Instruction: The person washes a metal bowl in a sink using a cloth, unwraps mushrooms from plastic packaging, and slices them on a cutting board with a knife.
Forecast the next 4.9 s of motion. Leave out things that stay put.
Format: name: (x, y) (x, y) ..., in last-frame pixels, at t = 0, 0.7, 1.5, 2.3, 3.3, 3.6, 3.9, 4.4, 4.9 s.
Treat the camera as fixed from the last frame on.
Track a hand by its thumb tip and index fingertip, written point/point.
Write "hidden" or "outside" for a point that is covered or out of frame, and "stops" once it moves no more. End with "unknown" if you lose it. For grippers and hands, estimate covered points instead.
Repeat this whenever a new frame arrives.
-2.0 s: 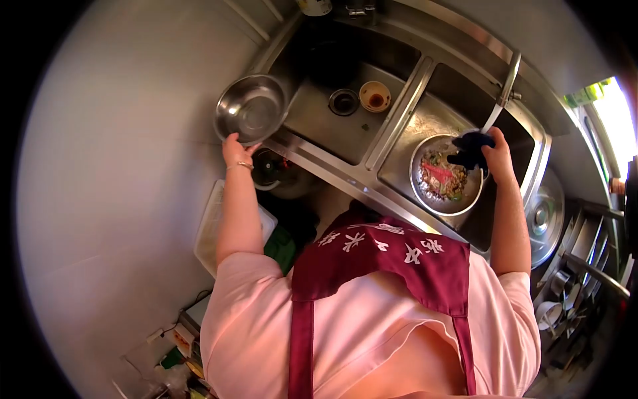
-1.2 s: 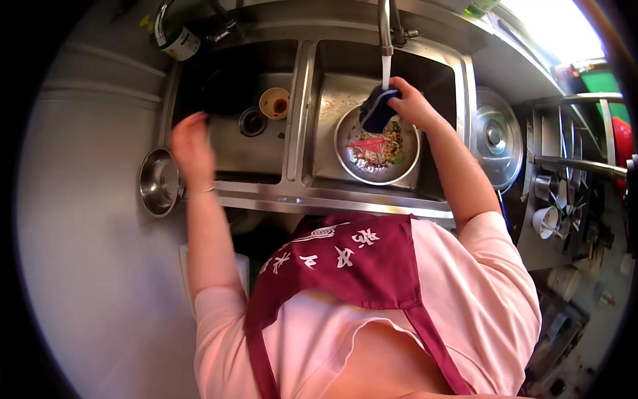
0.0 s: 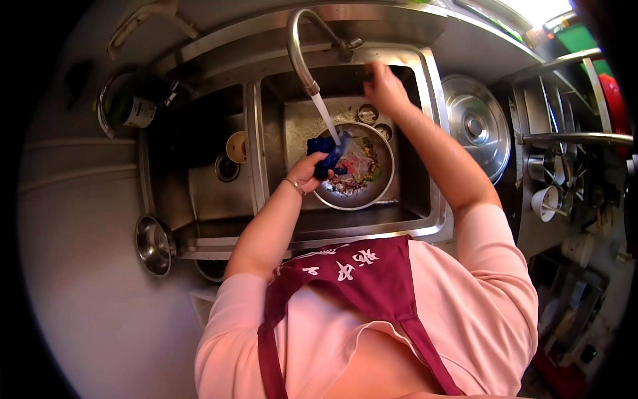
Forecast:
blue cloth: (328, 154) (326, 156) (341, 166) (327, 155) (333, 167) (337, 159) (337, 143) (354, 167) (340, 153)
left hand: (325, 154)/(331, 152) (323, 163)/(332, 155) (333, 169)/(340, 154) (327, 153)/(336, 161) (343, 181)/(337, 175) (334, 162)/(330, 147) (336, 154)/(328, 139) (335, 159)/(369, 166) (355, 173)/(351, 175)
right hand: (367, 83)/(368, 66) (360, 55)/(363, 42) (343, 176)/(336, 155) (346, 166)/(345, 149) (339, 168)/(331, 153) (338, 166)/(338, 148) (353, 147)/(342, 122) (390, 144)/(331, 141) (327, 139)/(320, 137)

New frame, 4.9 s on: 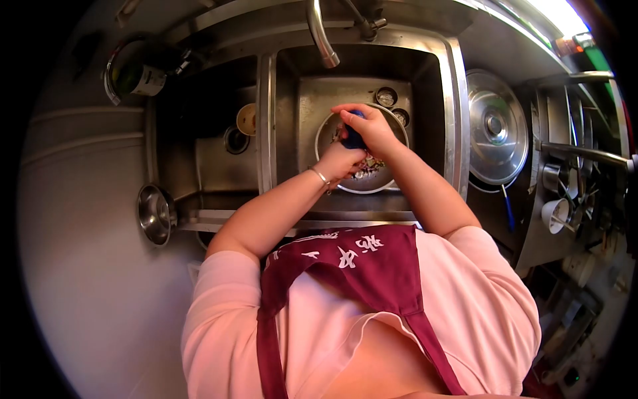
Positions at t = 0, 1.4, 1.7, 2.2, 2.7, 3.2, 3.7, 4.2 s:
empty stainless steel bowl: (155, 215) (148, 231) (149, 215) (144, 194) (170, 191) (172, 211) (164, 221) (150, 201)
blue cloth: (354, 133) (354, 157) (319, 161) (344, 182) (137, 214) (173, 214) (149, 190) (204, 248)
left hand: (368, 155)/(363, 157) (159, 241)/(166, 241) (162, 231)/(161, 228) (153, 213)/(129, 210) (178, 215)/(175, 204) (186, 234)/(175, 217) (171, 242)/(157, 223) (156, 227)/(153, 218)
right hand: (341, 116)/(335, 114) (359, 147)/(353, 141) (329, 159)/(324, 141) (336, 145)/(346, 144) (87, 192)/(102, 180) (180, 222)/(165, 202) (172, 191)/(163, 199) (202, 245)/(195, 236)

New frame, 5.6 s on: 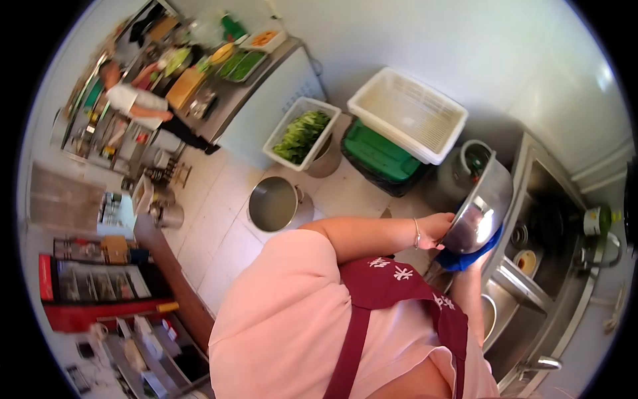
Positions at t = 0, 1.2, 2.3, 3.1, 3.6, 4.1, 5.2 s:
empty stainless steel bowl: (478, 206) (148, 279) (126, 155) (152, 96) (161, 85) (170, 84) (160, 74)
blue cloth: (469, 253) (208, 246) (178, 146) (215, 87) stops
plastic-wrapped tray of mushrooms: (203, 105) (203, 105) (203, 105) (203, 105) (203, 105) (203, 105) (201, 84)
cleaver with wooden handle: hidden (198, 95) (198, 95) (198, 95) (195, 86) (181, 70) (181, 70)
left hand: (468, 224)/(472, 230) (170, 294)/(169, 292) (137, 169)/(138, 167) (156, 110)/(158, 110) (164, 102)/(165, 101) (174, 99)/(176, 99) (181, 87)/(183, 87)
right hand: (497, 219)/(488, 205) (187, 241)/(190, 241) (164, 136)/(167, 134) (178, 96)/(179, 92) (184, 104)/(187, 100) (191, 76)/(195, 74) (196, 74)/(195, 75)

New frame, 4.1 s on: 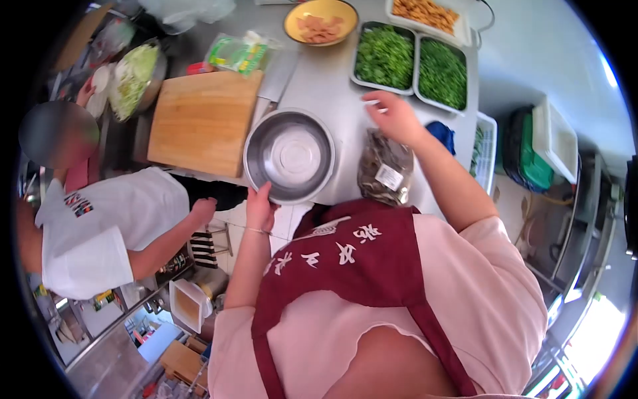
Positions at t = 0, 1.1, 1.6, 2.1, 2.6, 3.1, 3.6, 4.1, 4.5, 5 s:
empty stainless steel bowl: (290, 157) (367, 170) stops
plastic-wrapped tray of mushrooms: (386, 168) (424, 142) (431, 147) (425, 149) (423, 146) (426, 141) (427, 143) (430, 147) (423, 155) (419, 148)
left hand: (268, 183)/(265, 176) (350, 158)/(354, 152) (412, 154)/(417, 144) (407, 150)/(407, 144) (403, 146)/(403, 140) (413, 172)/(413, 162) (400, 145)/(402, 133) (388, 137)/(388, 135) (328, 84)/(331, 85) (336, 74)/(332, 64)
right hand: (365, 112)/(363, 102) (449, 129)/(416, 118) (439, 139)/(408, 131) (421, 143)/(410, 126) (412, 152)/(410, 127) (416, 144)/(411, 124) (421, 148)/(414, 123) (439, 133)/(404, 127) (443, 133)/(402, 130) (443, 129)/(405, 122)

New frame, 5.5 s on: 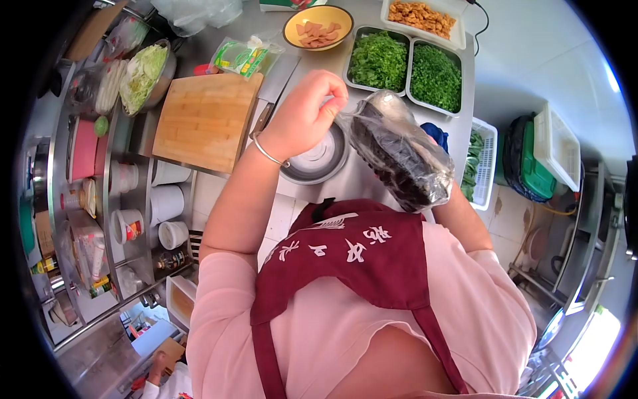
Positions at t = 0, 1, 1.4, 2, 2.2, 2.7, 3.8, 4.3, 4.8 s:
plastic-wrapped tray of mushrooms: (401, 151) (402, 156) (410, 158) (404, 153) (401, 153) (397, 149) (393, 137) (393, 135) (404, 123)
left hand: (347, 114)/(345, 101) (327, 124)/(342, 117) (345, 129)/(347, 118) (336, 135)/(332, 135) (346, 146)/(343, 139) (348, 144)/(347, 139) (359, 161)/(364, 145) (384, 160)/(384, 151) (357, 161)/(355, 159)
right hand: (415, 127)/(382, 124) (417, 135)/(385, 137) (426, 132)/(392, 139) (423, 130)/(387, 134) (421, 129)/(384, 133) (417, 129)/(384, 133) (417, 122)/(387, 117) (419, 121)/(387, 119) (431, 116)/(402, 108)

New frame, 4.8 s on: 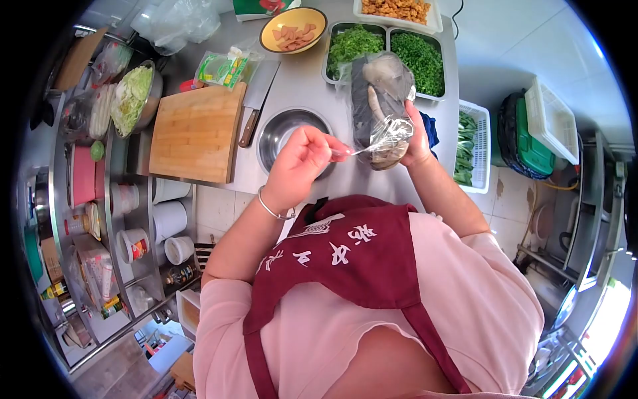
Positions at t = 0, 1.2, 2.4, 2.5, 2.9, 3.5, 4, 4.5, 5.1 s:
plastic-wrapped tray of mushrooms: (382, 111) (367, 120) (366, 119) (367, 119) (373, 111) (375, 103) (387, 103) (416, 103) (413, 126)
left hand: (330, 153)/(328, 152) (347, 140)/(343, 133) (350, 146)/(349, 138) (350, 148)/(349, 141) (351, 155)/(348, 151) (340, 122)/(337, 99) (320, 143)/(315, 138) (316, 172)/(313, 166) (340, 106)/(342, 108)
right hand: (408, 100)/(378, 97) (385, 107)/(359, 105) (383, 103)/(358, 100) (383, 102)/(359, 100) (392, 103)/(369, 99) (403, 91)/(367, 86) (387, 95)/(374, 80) (425, 84)/(404, 66) (430, 105)/(400, 94)

